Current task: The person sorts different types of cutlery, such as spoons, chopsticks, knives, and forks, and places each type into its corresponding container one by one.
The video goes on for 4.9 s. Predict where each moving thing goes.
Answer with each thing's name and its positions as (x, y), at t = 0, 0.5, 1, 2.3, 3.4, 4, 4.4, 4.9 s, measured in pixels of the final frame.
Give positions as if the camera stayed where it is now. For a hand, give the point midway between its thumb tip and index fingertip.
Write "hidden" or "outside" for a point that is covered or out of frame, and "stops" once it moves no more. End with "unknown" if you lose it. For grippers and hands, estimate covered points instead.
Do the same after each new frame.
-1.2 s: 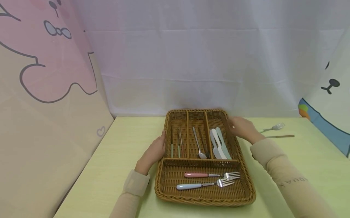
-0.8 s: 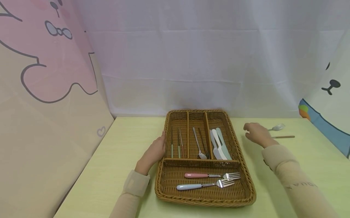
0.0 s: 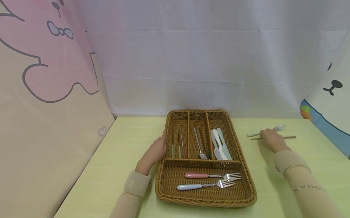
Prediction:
brown-handled metal chopstick: (273, 138) (274, 140) (277, 142) (269, 138) (232, 136) hidden hidden hidden
right hand: (262, 139) (264, 138) (262, 138) (254, 132) (221, 129) (203, 131) (192, 133) (186, 134)

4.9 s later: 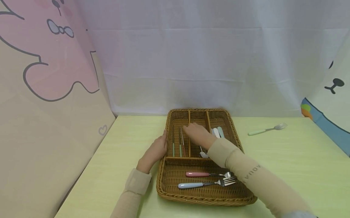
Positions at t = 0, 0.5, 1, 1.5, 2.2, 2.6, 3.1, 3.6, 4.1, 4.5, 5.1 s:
right hand: (186, 133) (183, 135) (179, 138) (179, 141) (181, 147) (180, 142) (192, 131) (215, 122) (238, 126) (247, 130) (252, 134)

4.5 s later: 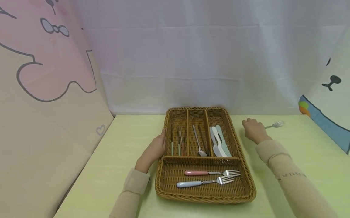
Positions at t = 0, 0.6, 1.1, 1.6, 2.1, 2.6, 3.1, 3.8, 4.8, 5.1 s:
green-handled fork: (266, 127) (266, 128) (266, 128) (270, 133) (271, 133) (270, 132) (262, 132) (238, 140) (213, 165) (212, 168)
right hand: (245, 129) (250, 132) (250, 131) (249, 131) (248, 130) (245, 130) (237, 131) (212, 141) (184, 165) (185, 169)

